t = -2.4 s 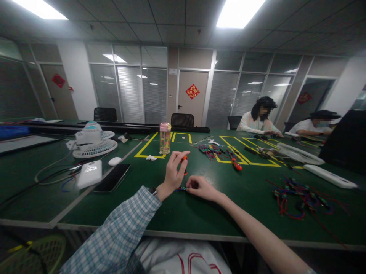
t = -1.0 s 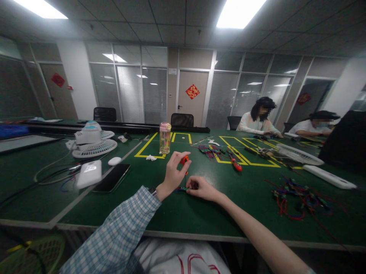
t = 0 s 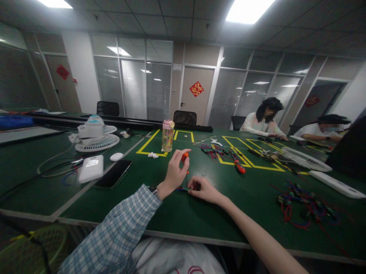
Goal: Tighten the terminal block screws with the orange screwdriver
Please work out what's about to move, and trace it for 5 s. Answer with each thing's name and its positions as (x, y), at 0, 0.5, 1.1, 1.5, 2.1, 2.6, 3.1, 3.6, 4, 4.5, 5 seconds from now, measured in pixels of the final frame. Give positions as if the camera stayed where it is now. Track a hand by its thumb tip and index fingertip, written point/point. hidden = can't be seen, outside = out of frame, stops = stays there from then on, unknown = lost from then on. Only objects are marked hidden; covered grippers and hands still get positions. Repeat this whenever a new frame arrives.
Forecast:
right hand: (190, 193)/(189, 190) (190, 192)/(190, 190) (189, 192)/(191, 190) (189, 192)/(190, 190) (187, 191)/(190, 190) (187, 192)/(191, 191) (186, 193)/(192, 191) (186, 193)/(182, 180) (186, 192)/(179, 180) unknown

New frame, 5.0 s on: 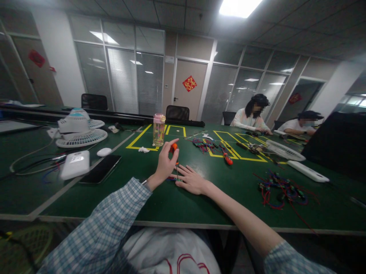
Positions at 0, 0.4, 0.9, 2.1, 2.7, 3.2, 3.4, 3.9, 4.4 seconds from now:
left hand: (177, 149)/(179, 140) (181, 151)/(183, 145) (182, 150)/(183, 145) (184, 150)/(187, 145) (183, 151)/(185, 146) (184, 152)/(185, 146) (185, 152)/(186, 146) (183, 151)/(185, 144) (182, 150)/(185, 144)

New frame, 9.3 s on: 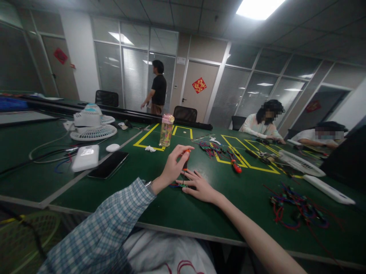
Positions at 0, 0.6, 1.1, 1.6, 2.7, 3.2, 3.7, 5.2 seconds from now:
left hand: (189, 153)/(194, 150) (190, 153)/(194, 150) (190, 152)/(195, 149) (193, 156)/(195, 151) (192, 153)/(195, 150) (197, 158)/(191, 156) (196, 154)/(191, 155) (207, 164)/(195, 161)

